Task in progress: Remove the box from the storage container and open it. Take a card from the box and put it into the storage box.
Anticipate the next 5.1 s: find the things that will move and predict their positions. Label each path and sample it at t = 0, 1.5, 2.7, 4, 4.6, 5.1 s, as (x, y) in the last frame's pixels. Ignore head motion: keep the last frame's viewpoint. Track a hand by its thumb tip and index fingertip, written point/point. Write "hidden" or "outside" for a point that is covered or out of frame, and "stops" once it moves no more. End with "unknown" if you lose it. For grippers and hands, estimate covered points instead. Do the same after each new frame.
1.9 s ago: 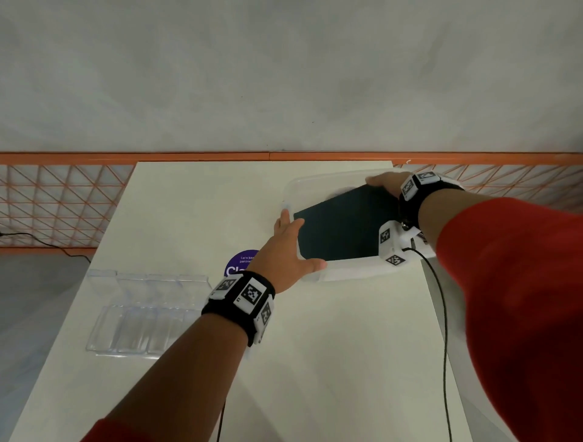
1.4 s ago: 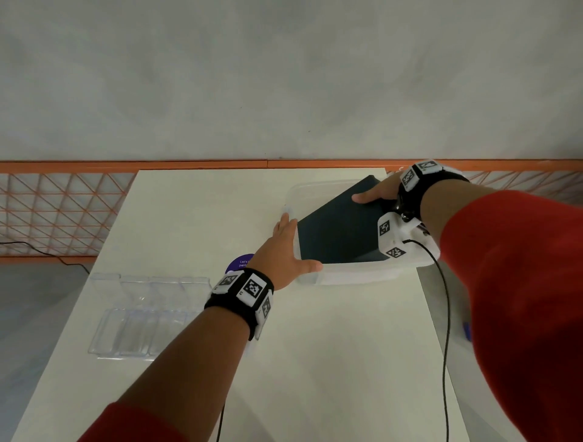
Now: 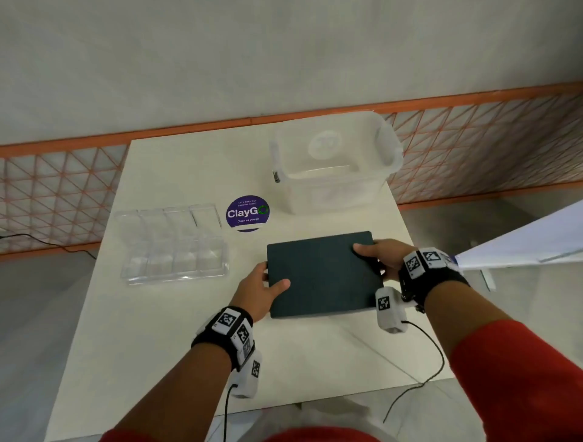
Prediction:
dark green hinged box: (323, 274) (326, 255) (326, 268) (333, 267) stops
bunch of white cards: hidden hidden hidden (297, 270) (223, 253) (206, 261)
left hand: (288, 279)/(275, 262) (276, 247)/(275, 240) (290, 349)/(276, 275) (274, 289)/(261, 254) (222, 249)/(198, 233) (187, 264)/(172, 244)
right hand: (350, 249)/(353, 255) (368, 225)/(379, 231) (308, 307)/(307, 288) (293, 269)/(292, 251) (225, 244)/(218, 234) (210, 263)/(199, 241)

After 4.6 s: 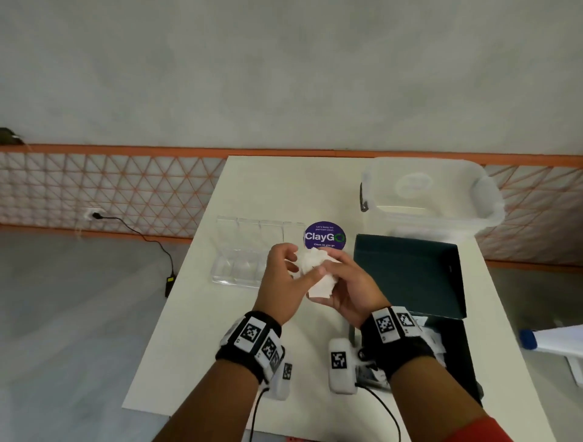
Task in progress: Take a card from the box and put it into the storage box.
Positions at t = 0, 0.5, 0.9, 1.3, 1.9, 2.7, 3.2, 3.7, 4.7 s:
bunch of white cards: (318, 272) (299, 276) (287, 276) (282, 279) (262, 274) (265, 285) (257, 288) (260, 289) (267, 279)
white card with dark print: hidden hidden (220, 256) (222, 262) (227, 266) (237, 288) (225, 293) (225, 293) hidden
white card with dark print: hidden hidden hidden hidden hidden hidden (251, 279) (221, 270) (233, 284)
left hand: (320, 268)/(298, 249) (283, 275)/(272, 254) (215, 254)/(216, 247) (213, 257)/(218, 251) (218, 266)/(224, 261) (230, 287)/(236, 279) (232, 267)/(231, 267) (220, 265)/(223, 255) (231, 284)/(232, 291)
right hand: (321, 264)/(315, 253) (301, 278)/(295, 256) (287, 280)/(279, 258) (283, 282)/(275, 261) (264, 279)/(257, 258) (266, 289)/(262, 267) (254, 291)/(252, 273) (259, 289)/(257, 271) (266, 280)/(263, 261)

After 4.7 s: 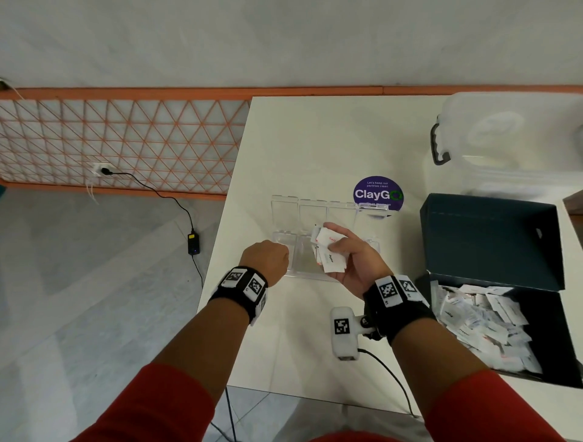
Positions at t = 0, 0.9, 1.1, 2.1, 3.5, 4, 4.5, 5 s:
bunch of white cards: (329, 249) (329, 260) (334, 260) (389, 256) (385, 257) stops
white card with red print: hidden (310, 239) (307, 238) (338, 246) hidden hidden hidden hidden
white Stevia card: hidden (331, 241) (333, 246) (393, 244) (389, 244) (387, 243) stops
left hand: (283, 252)/(282, 259) (308, 235)/(309, 227) (303, 230)/(313, 225) (329, 238)/(338, 236) (335, 262)/(333, 261) (330, 254)/(332, 256) (334, 252)/(333, 257) (335, 242)/(333, 250)
right hand: (329, 249)/(323, 227) (327, 254)/(321, 234) (336, 256)/(328, 235) (392, 255)/(388, 235) (386, 254)/(381, 235) (385, 253)/(380, 234) stops

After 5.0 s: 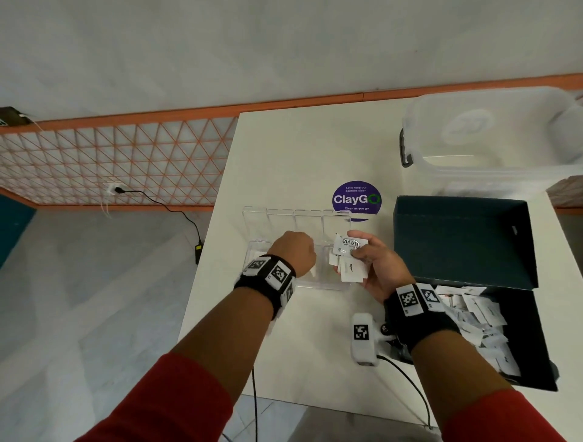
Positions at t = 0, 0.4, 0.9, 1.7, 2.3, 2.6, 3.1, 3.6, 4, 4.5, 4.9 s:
bunch of white cards: (349, 258) (351, 258) (337, 258) (350, 262) (372, 255) (367, 253) (362, 253) (340, 264) (327, 266) (342, 266) (342, 266)
white Stevia card: (350, 244) (352, 245) (334, 244) (316, 240) (339, 265) (339, 269) (339, 272) (332, 274) hidden hidden hidden
white card with red print: hidden hidden hidden hidden hidden hidden hidden (329, 239) (316, 238) (305, 262) (311, 270)
left hand: (304, 248)/(304, 255) (307, 258)/(312, 260) (322, 231)/(321, 231) (321, 239)/(325, 233) (333, 252)/(343, 252) (329, 256)/(339, 256) (330, 262)/(342, 259) (324, 227)/(318, 211) (312, 236)/(311, 225) (302, 250)/(305, 249) (311, 253)/(311, 252)
right hand: (350, 254)/(345, 235) (353, 255)/(348, 237) (333, 252)/(332, 237) (343, 250)/(342, 245) (368, 245)/(368, 240) (363, 243)/(362, 239) (357, 242)/(356, 239) (331, 248)/(332, 248) (319, 247)/(315, 253) (337, 251)/(332, 253) (337, 249)/(331, 248)

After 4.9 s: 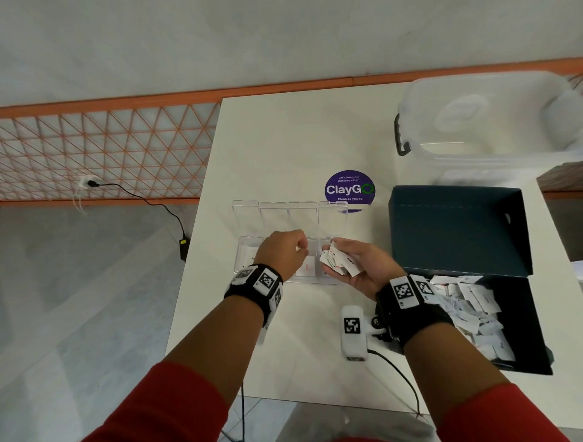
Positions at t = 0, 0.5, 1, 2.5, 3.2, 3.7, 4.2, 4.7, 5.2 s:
bunch of white cards: (340, 260) (325, 256) (315, 257) (317, 254) (312, 254) (305, 265) (309, 266) (342, 260) (339, 259)
white card with red print: hidden hidden hidden hidden hidden (295, 254) (298, 242) (302, 256) (310, 264)
left hand: (306, 248)/(306, 247) (296, 281)/(301, 274) (293, 245)/(295, 244) (281, 258)/(280, 261) (285, 241)/(290, 248) (300, 237)/(293, 228) (289, 241)/(290, 229) (295, 249)/(300, 244) (311, 252)/(310, 250)
right hand: (334, 243)/(327, 242) (325, 255)/(316, 243) (310, 251)/(308, 241) (312, 245)/(313, 234) (307, 246)/(309, 237) (296, 264)/(295, 249) (299, 263)/(295, 248) (346, 263)/(338, 244) (344, 257)/(329, 238)

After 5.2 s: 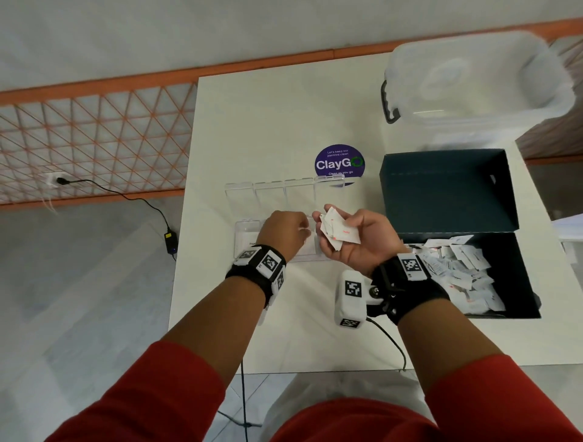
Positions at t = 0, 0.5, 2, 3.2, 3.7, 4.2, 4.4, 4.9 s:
bunch of white cards: (338, 229) (320, 218) (342, 219) (340, 219) (349, 221) (346, 223) (333, 226) (331, 235)
white card with red print: hidden (312, 209) (306, 228) (306, 245) hidden hidden hidden hidden
white card with red print: hidden hidden hidden (312, 219) (302, 235) (310, 242) stops
left hand: (308, 227)/(307, 225) (314, 218)/(312, 207) (298, 221)/(305, 211) (304, 226)/(307, 201) (299, 229)/(303, 225) (303, 236)/(306, 227) (301, 220)/(302, 220) (307, 222)/(307, 207)
right hand: (343, 226)/(327, 208) (319, 210)/(307, 202) (336, 211)/(329, 204) (320, 223)/(322, 213) (334, 215)/(337, 207) (342, 215)/(332, 206) (331, 221)/(327, 210) (323, 228)/(326, 222)

